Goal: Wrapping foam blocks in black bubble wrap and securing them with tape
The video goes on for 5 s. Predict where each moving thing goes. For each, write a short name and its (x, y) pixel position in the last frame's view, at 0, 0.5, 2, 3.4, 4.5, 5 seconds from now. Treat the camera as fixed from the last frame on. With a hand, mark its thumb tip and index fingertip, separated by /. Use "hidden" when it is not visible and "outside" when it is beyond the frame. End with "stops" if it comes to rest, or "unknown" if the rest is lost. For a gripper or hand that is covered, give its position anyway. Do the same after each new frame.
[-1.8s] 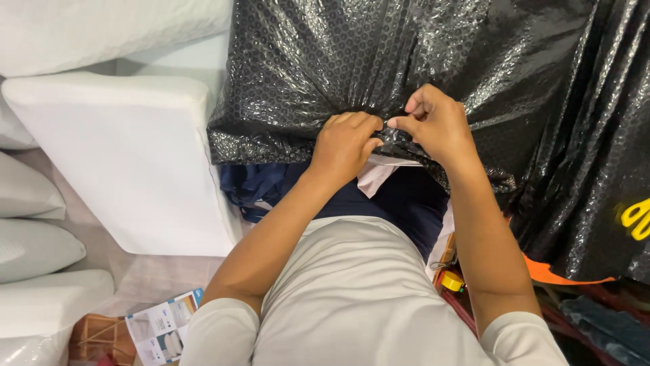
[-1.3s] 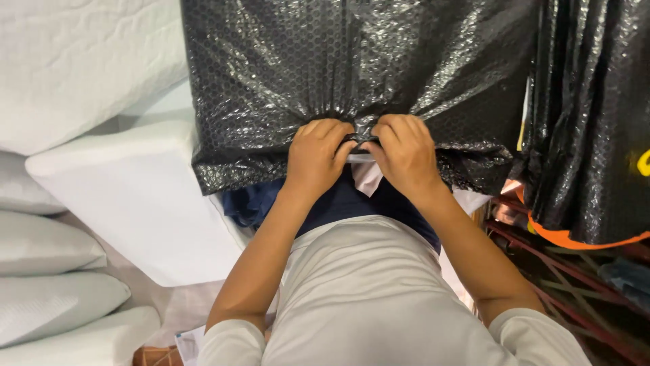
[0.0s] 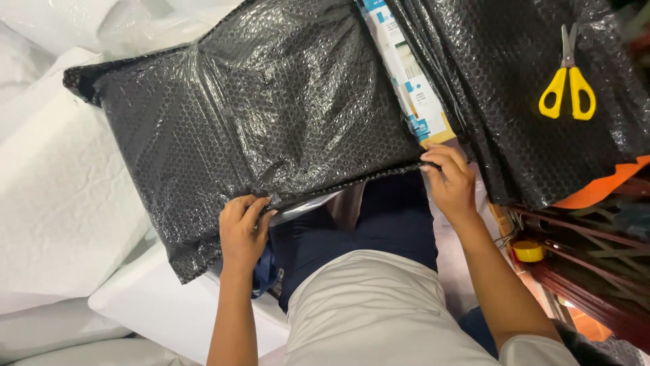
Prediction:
yellow-handled scissors: (568, 79) (568, 79) (562, 78) (578, 128) (542, 141) (498, 148)
left hand: (274, 210)/(268, 200) (363, 192)/(355, 166) (449, 126)/(455, 108) (528, 75)/(535, 66) (469, 95)/(467, 92) (470, 90)/(466, 83)
right hand: (423, 159)/(421, 159) (406, 132)/(418, 132) (551, 99)/(580, 103) (558, 135)/(573, 117) (515, 159)/(539, 154) (502, 172)/(508, 166)

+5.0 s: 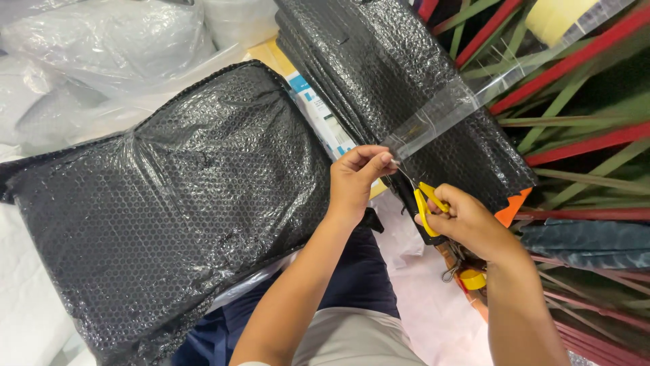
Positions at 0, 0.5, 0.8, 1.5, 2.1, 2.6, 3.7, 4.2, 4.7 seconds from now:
black bubble-wrapped foam block: (183, 198) (183, 198) (183, 198) (183, 198) (183, 198) (183, 198) (202, 193) (196, 198) (196, 194)
yellow-handled scissors: (422, 196) (421, 186) (424, 185) (425, 189) (459, 136) stops
small piece of clear tape: hidden hidden hidden (387, 180) (341, 201) (330, 248) (376, 211) (346, 196) (343, 197)
left hand: (389, 155)/(385, 150) (389, 154)/(388, 149) (391, 155)/(390, 151) (386, 174)/(382, 171) (336, 197)/(332, 196) (333, 252)/(330, 230) (351, 217)/(348, 197) (346, 207)/(338, 202) (349, 199)/(335, 189)
right hand: (430, 217)/(432, 211) (423, 202)/(427, 198) (425, 200)/(428, 197) (423, 211)/(437, 208) (469, 144)/(482, 132) (339, 253)/(332, 256) (368, 208)/(387, 198) (343, 195)/(363, 180) (343, 196)/(361, 181)

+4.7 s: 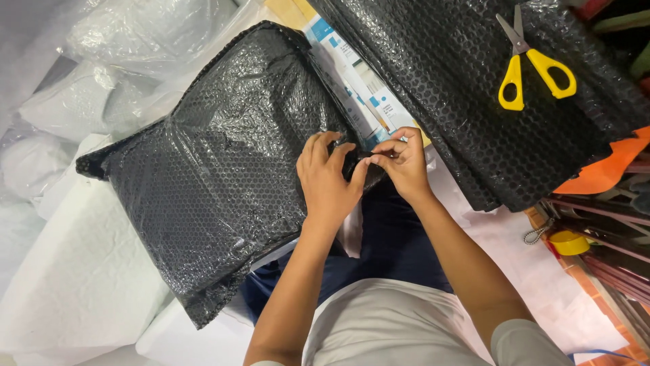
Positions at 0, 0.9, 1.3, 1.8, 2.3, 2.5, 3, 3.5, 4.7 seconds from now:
black bubble-wrapped foam block: (234, 163) (233, 167) (224, 167) (222, 169) (221, 169) (219, 170) (220, 170) (222, 171) (225, 172)
small piece of clear tape: (374, 155) (363, 154) (360, 154) (355, 155) (351, 154) (351, 154) (361, 156) stops
left hand: (367, 160)/(352, 149) (347, 155)/(344, 158) (347, 155)/(342, 156) (347, 156)/(342, 157) (345, 156)/(341, 158) (345, 156)/(340, 158) (352, 163)/(331, 137) (349, 163)/(328, 134) (342, 159)/(328, 135)
right hand: (372, 154)/(395, 135) (366, 155)/(386, 130) (368, 150)/(375, 146) (365, 150)/(362, 143) (362, 151)/(359, 144) (361, 153)/(359, 145) (365, 152)/(362, 143) (362, 149)/(357, 139) (362, 149)/(365, 144)

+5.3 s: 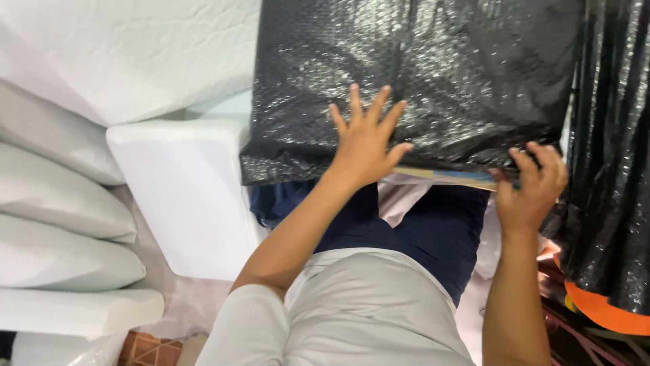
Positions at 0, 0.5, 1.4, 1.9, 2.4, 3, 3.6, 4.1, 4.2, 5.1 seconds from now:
black bubble-wrapped foam block: (411, 66) (430, 55) (435, 42) (436, 47) (402, 44) stops
left hand: (411, 146)/(403, 102) (264, 156)/(284, 143) (278, 151)/(278, 149) (280, 134)/(284, 140) (279, 127)/(278, 116) outside outside outside outside outside
right hand: (496, 166)/(515, 151) (418, 164)/(421, 153) (308, 152)/(320, 147) (307, 146)/(308, 139) (621, 199)/(621, 194) outside outside outside outside outside

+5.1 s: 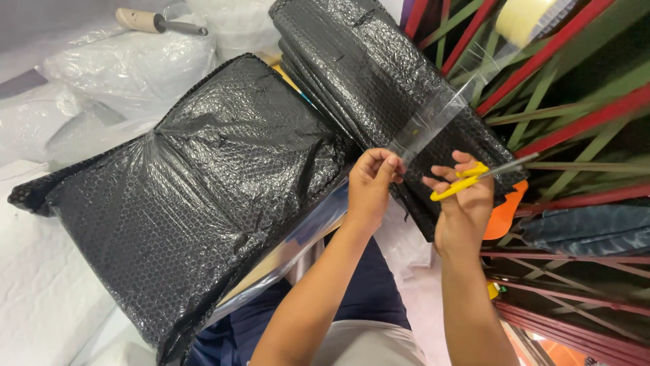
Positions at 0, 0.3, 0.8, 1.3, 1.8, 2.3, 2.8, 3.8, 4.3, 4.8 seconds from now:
yellow-handled scissors: (472, 177) (436, 200) (429, 154) (413, 170) (417, 183) (418, 211) (405, 199) (411, 194) (411, 192) (403, 198)
roll of clear tape: (533, 16) (532, 16) (529, 18) (523, 25) (523, 27) (524, 22) (524, 17) (524, 17) (524, 17) (529, 16)
left hand: (394, 157)/(394, 158) (391, 152)/(391, 154) (395, 159)/(396, 158) (367, 173)/(383, 172) (383, 171)/(385, 172) (380, 166)/(380, 167) (382, 166)/(383, 166) (381, 164)/(383, 165) (383, 165)/(384, 166) (367, 184)/(366, 186)
right hand: (438, 179)/(461, 171) (436, 218)/(437, 209) (401, 160)/(448, 154) (392, 178)/(428, 175) (399, 188)/(426, 176) (423, 225)/(427, 220) (413, 212)/(418, 208) (421, 201)/(424, 201) (421, 200)/(426, 203) (414, 218)/(422, 205)

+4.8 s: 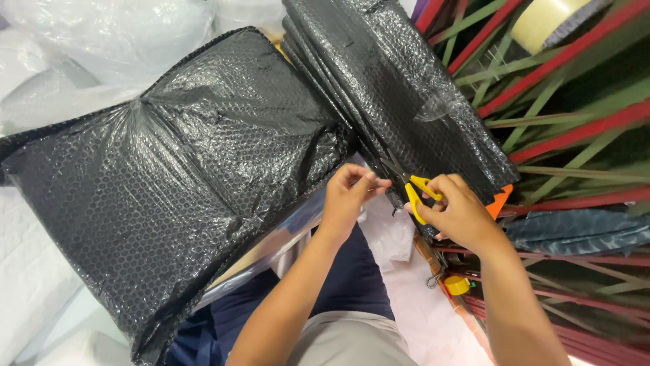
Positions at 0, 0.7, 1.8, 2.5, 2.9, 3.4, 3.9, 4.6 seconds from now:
black bubble-wrapped foam block: (183, 173) (183, 173) (183, 173) (182, 180) (178, 177) (173, 171) (168, 175) (161, 180)
yellow-handled scissors: (415, 190) (437, 137) hidden hidden (291, 296) (291, 296) (291, 296) hidden
small piece of clear tape: (380, 178) (268, 232) (155, 348) (136, 314) (126, 309) (81, 339) (85, 330) (66, 332)
left hand: (373, 175)/(371, 176) (265, 230)/(261, 234) outside (125, 331)/(118, 329) (108, 322)/(121, 321) (121, 308)/(131, 305) (105, 336)/(94, 331) (111, 342)/(85, 333)
right hand: (418, 212)/(425, 199) (444, 137)/(453, 127) (168, 352)/(151, 351) (151, 331)/(140, 314) (147, 328)/(133, 304) (78, 335)/(52, 321) (87, 318)/(54, 320) (56, 327)/(58, 320)

